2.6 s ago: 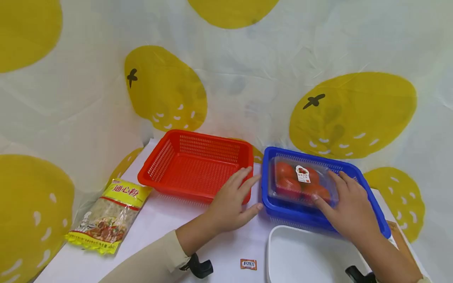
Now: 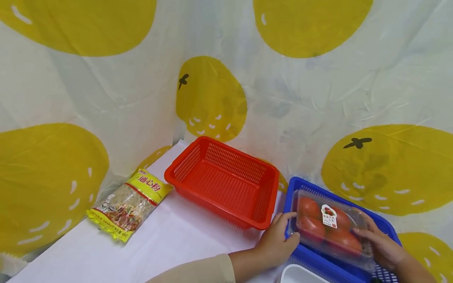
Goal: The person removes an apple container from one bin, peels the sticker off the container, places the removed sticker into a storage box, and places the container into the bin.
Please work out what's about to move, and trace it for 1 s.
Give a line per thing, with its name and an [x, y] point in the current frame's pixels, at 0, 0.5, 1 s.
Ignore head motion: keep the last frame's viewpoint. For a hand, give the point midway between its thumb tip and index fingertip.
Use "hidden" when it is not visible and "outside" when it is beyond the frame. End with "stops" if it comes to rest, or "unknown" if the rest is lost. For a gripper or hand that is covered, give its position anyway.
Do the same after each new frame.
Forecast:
clear plastic apple container: [331, 230] [344, 223] hidden
white sticker with apple picture: [329, 216] [343, 210] hidden
left hand: [304, 224] [314, 226] unknown

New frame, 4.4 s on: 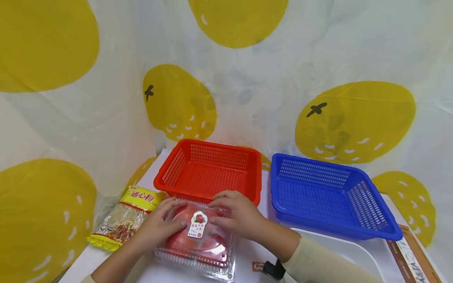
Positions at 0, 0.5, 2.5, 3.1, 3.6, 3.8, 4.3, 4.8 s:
white sticker with apple picture: [197, 225] [197, 227] hidden hidden hidden hidden [319, 271] [319, 271]
left hand: [191, 212] [191, 213] [193, 213] [191, 209] [168, 195] [164, 187] [172, 179] [173, 180]
right hand: [214, 216] [200, 217] [326, 266] [314, 258] [268, 228] [255, 221] [237, 217] [231, 218]

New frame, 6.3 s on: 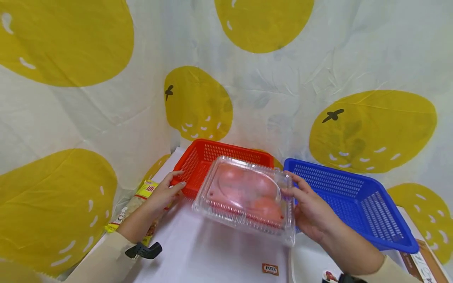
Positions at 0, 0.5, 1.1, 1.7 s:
clear plastic apple container: [246, 197] [235, 164] [218, 166] hidden
right hand: [287, 180] [265, 152] [247, 153] unknown

